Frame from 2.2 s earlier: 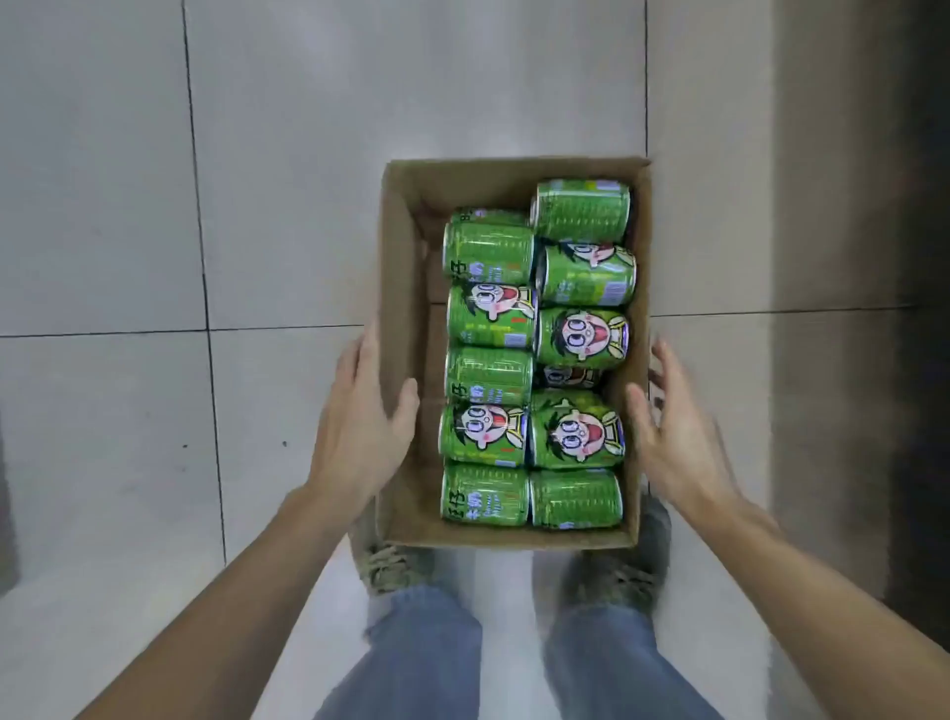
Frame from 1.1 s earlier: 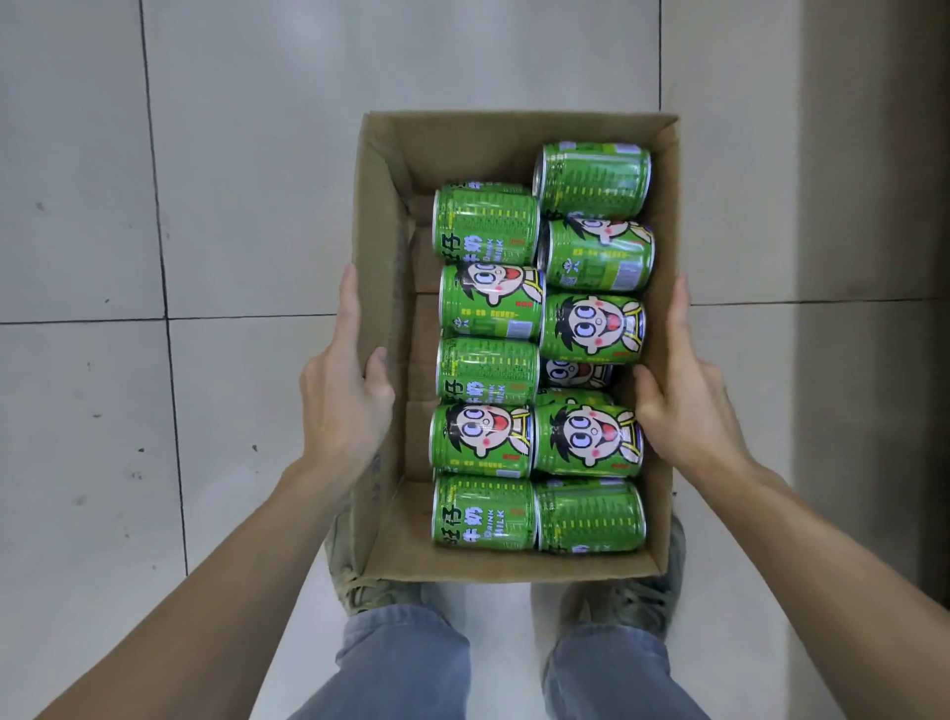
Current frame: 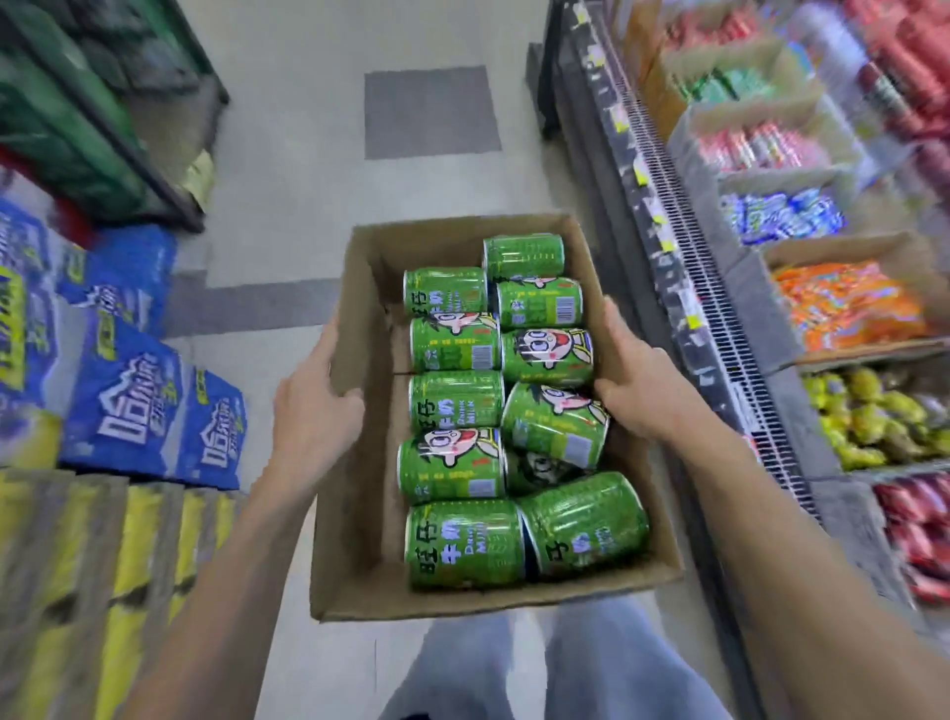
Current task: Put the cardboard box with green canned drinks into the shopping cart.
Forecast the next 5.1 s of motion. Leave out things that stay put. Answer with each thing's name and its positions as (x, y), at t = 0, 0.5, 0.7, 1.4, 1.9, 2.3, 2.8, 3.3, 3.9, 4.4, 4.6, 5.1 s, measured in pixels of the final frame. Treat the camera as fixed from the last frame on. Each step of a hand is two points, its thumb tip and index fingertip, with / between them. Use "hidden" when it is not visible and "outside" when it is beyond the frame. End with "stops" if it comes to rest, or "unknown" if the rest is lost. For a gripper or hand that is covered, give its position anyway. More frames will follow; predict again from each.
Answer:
open cardboard box of green cans: (487, 416) (413, 359) (406, 270) (380, 4) outside outside outside outside outside outside outside outside
green milk drink can: (465, 543) (314, 567) (321, 406) (336, 6) outside outside outside outside outside outside outside outside
green milk drink can: (451, 465) (328, 426) (329, 313) outside outside outside outside outside outside outside outside outside
green milk drink can: (457, 401) (359, 324) (357, 237) outside outside outside outside outside outside outside outside outside
green milk drink can: (454, 343) (362, 233) (357, 153) outside outside outside outside outside outside outside outside outside
left hand: (355, 394)/(335, 310) (215, 302)/(172, 161) (222, 227)/(179, 90) outside outside outside outside outside outside outside outside outside
right hand: (600, 381)/(597, 283) (583, 296)/(588, 122) (561, 217)/(565, 25) outside outside outside outside outside outside outside outside outside

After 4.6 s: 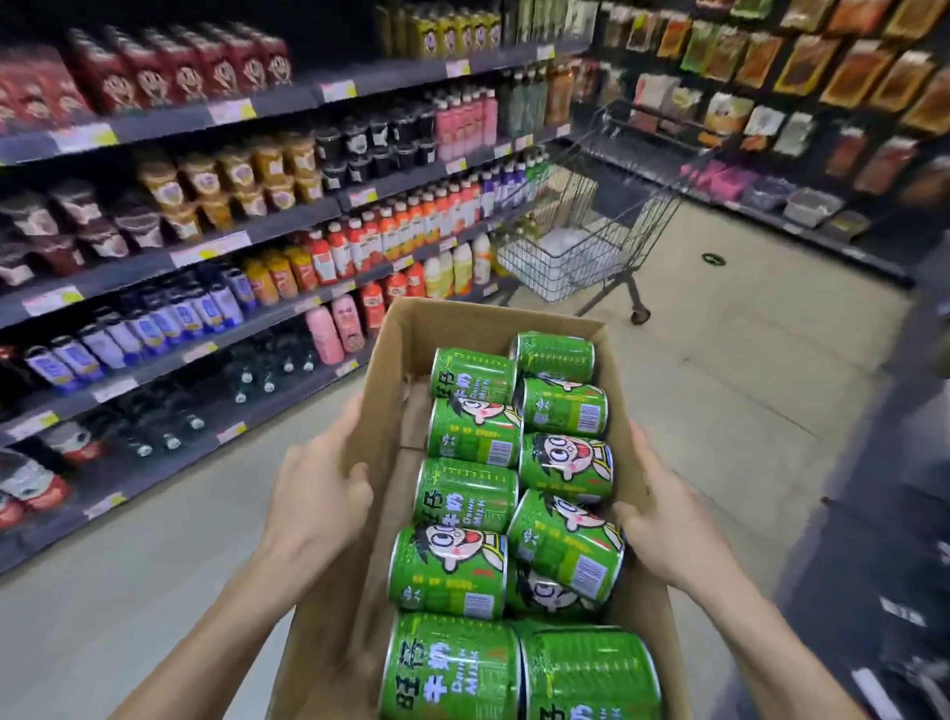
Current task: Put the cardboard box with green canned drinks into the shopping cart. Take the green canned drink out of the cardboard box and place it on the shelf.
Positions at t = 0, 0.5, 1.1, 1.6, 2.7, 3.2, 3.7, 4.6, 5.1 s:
open cardboard box of green cans: (490, 514) (563, 293) (575, 197) (569, 164) (585, 191) (576, 220) (569, 239) stops
green milk drink can: (451, 670) (528, 368) (553, 246) (545, 199) (556, 208) (547, 234) (539, 253) (541, 240) (541, 240)
green milk drink can: (448, 572) (532, 321) (554, 217) (551, 178) (568, 196) (559, 224) (551, 242) (551, 233) (551, 233)
green milk drink can: (466, 496) (546, 287) (562, 196) (561, 164) (580, 192) (570, 222) (562, 240) stops
green milk drink can: (475, 432) (557, 253) (568, 175) (568, 148) (592, 182) (582, 212) (573, 230) stops
left hand: (359, 469)/(368, 378) (488, 267)/(499, 213) (520, 183)/(525, 144) (524, 156)/(535, 130) (561, 182)/(571, 168) (554, 213)/(562, 202) (543, 231)/(550, 219) (542, 210)/(538, 219) (553, 209)/(551, 218)
right hand: (615, 506)/(611, 419) (644, 306)/(655, 248) (629, 209)/(634, 165) (618, 175)/(621, 143) (614, 207)/(631, 195) (599, 235)/(617, 221) (590, 245)/(594, 246) (573, 205)/(573, 210) (565, 217)/(561, 222)

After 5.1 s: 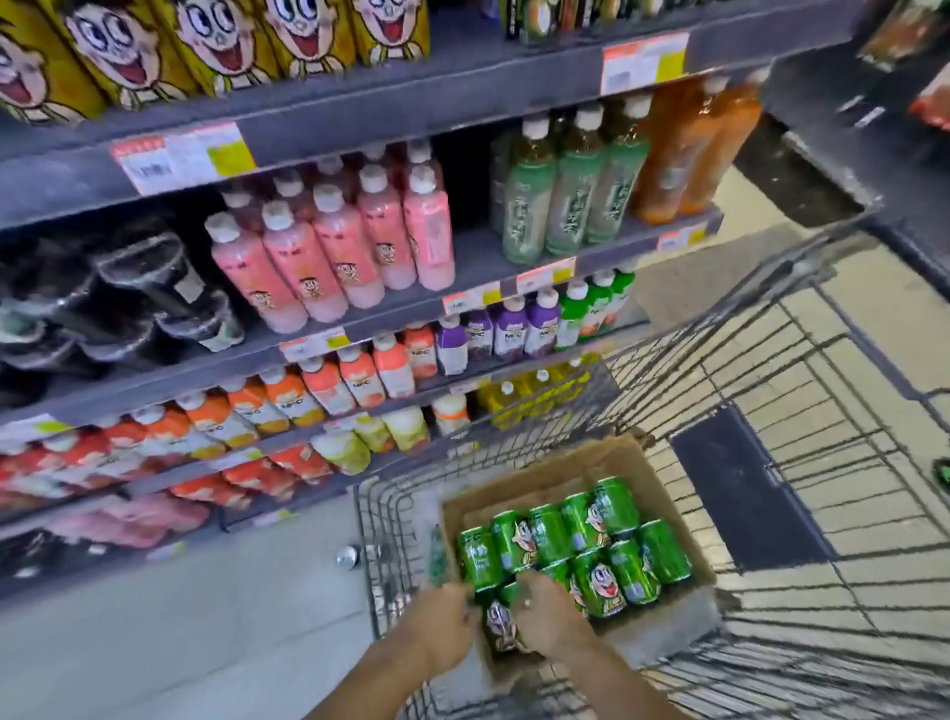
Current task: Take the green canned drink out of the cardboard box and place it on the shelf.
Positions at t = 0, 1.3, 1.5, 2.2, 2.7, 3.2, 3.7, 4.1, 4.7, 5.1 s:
green milk drink can: (479, 558) (474, 550) (483, 547) (446, 554) outside outside outside outside outside outside
green milk drink can: (515, 540) (505, 533) (517, 535) (506, 536) outside outside outside outside outside outside
left hand: (473, 602)/(466, 610) (481, 564)/(452, 545) (497, 568)/(469, 544) (484, 570)/(440, 546) outside outside outside outside outside outside
right hand: (515, 607)/(512, 590) (495, 543)/(529, 514) (502, 551)/(536, 531) (488, 565)/(520, 533) outside outside outside outside outside outside

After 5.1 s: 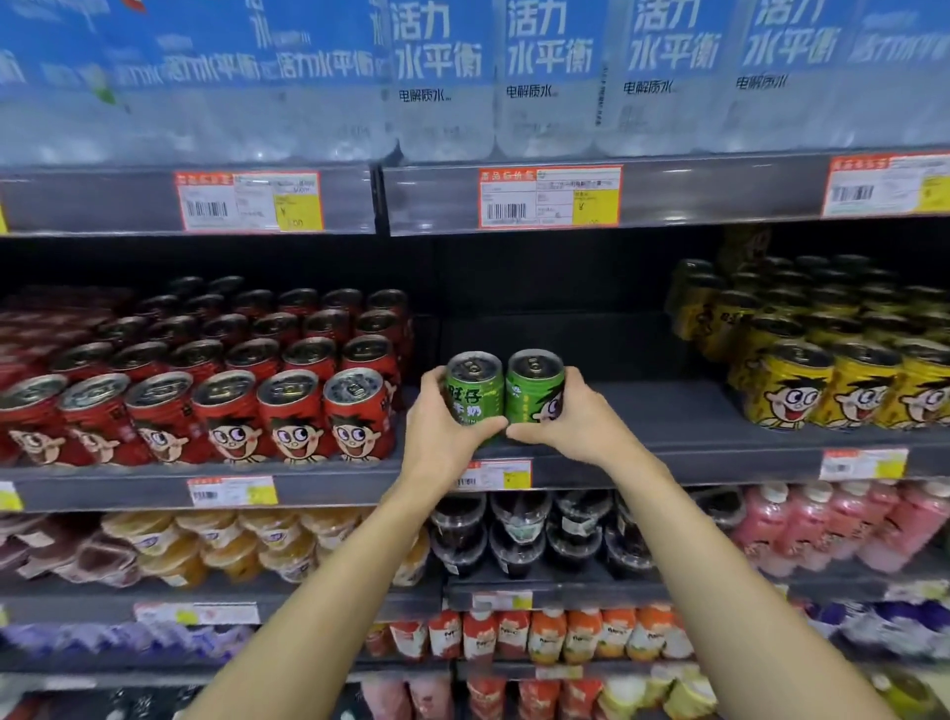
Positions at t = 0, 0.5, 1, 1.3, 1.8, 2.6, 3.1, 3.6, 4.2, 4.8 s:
green milk drink can: (473, 392) (474, 381) (461, 325) stops
green milk drink can: (534, 392) (537, 396) (538, 395) (538, 393) (541, 393) (540, 399) (525, 371) (508, 326) (506, 320) (503, 332)
left hand: (507, 420)/(454, 367) (490, 398)/(449, 370) (474, 338)/(444, 333) (471, 333)/(442, 326) (492, 348)/(474, 347) (488, 429)/(479, 405) (487, 429)/(478, 398) (487, 426)/(476, 392) (487, 422)/(477, 395) (510, 471)/(491, 449)
right hand: (506, 429)/(542, 386) (522, 415)/(540, 375) (522, 416)/(539, 373) (523, 416)/(538, 374) (527, 416)/(540, 375) (522, 425)/(544, 385) (508, 386)/(534, 374) (489, 342)/(522, 330) (491, 345)/(520, 332) (519, 445)/(542, 424)

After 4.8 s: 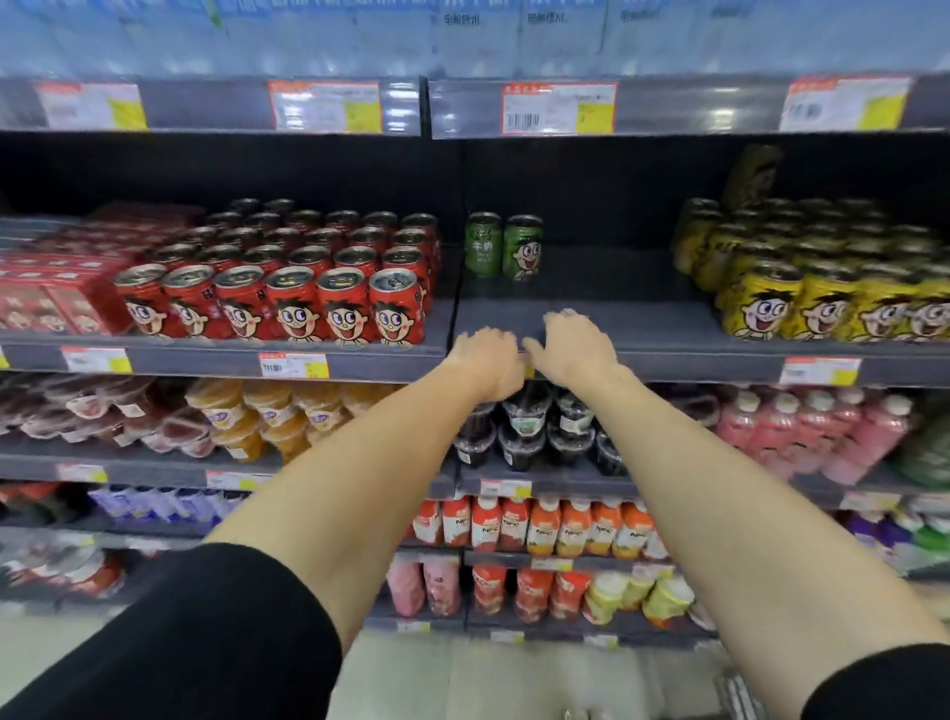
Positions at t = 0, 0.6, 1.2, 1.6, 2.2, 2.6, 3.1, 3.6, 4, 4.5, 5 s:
left hand: (518, 358)/(503, 344) (609, 657)/(596, 625) outside outside outside outside outside outside outside outside outside
right hand: (527, 337)/(548, 325) (628, 657)/(656, 626) outside outside outside outside outside outside outside outside outside

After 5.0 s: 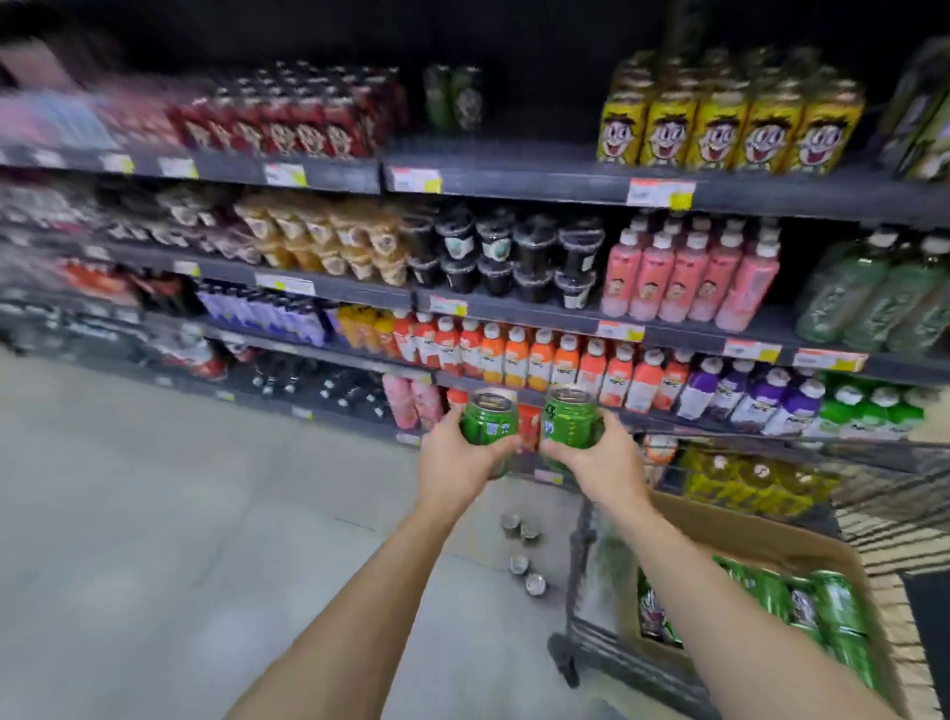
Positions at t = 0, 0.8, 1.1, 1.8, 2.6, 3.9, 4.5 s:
green milk drink can: (490, 423) (412, 195) (433, 114) (458, 116) (474, 100) (495, 86) (493, 86)
green milk drink can: (570, 423) (466, 191) (485, 117) (501, 122) stops
left hand: (520, 441)/(493, 423) (435, 203)/(420, 194) (453, 120)/(438, 114) (472, 117)/(459, 107) (481, 120)/(466, 109) (506, 102)/(478, 92) (465, 145)/(461, 141)
right hand: (537, 446)/(571, 418) (440, 210)/(478, 182) (457, 132)/(499, 107) (478, 131)/(516, 112) (475, 144)/(508, 119) stops

